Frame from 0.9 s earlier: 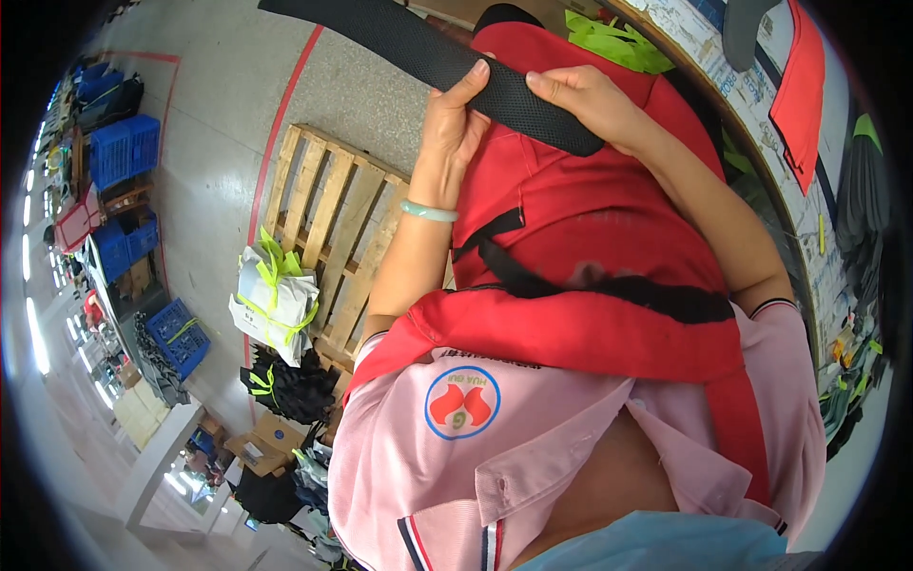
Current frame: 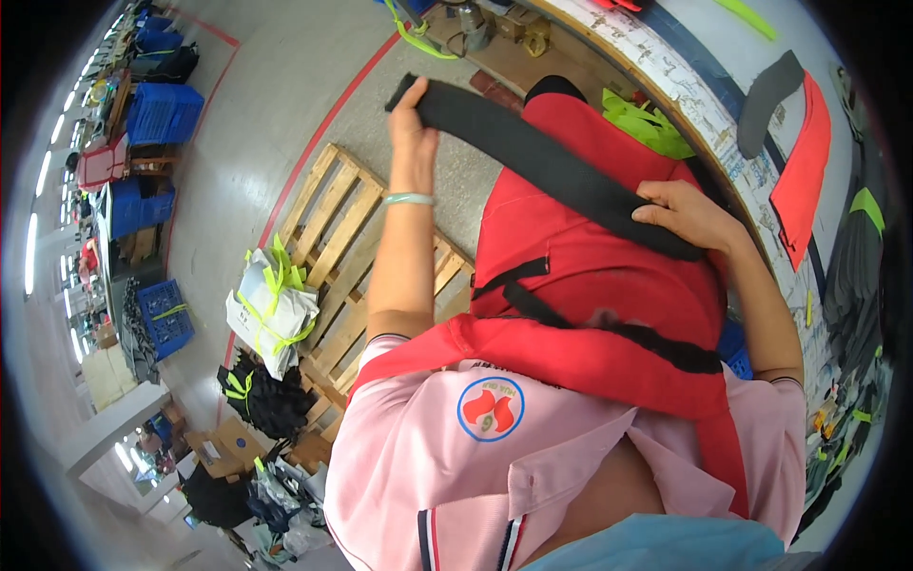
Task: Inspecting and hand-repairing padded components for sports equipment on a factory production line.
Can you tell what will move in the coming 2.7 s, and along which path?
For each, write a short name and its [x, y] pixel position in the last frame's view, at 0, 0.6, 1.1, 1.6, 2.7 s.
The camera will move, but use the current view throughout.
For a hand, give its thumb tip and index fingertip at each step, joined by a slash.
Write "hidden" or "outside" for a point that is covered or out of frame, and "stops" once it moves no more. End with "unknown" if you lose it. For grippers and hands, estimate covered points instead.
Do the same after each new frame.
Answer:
black padded strap with red underside: [542, 160] outside outside outside outside
left hand: [424, 80]/[425, 79] [445, 47]/[455, 43] outside outside [690, 169]/[696, 170]

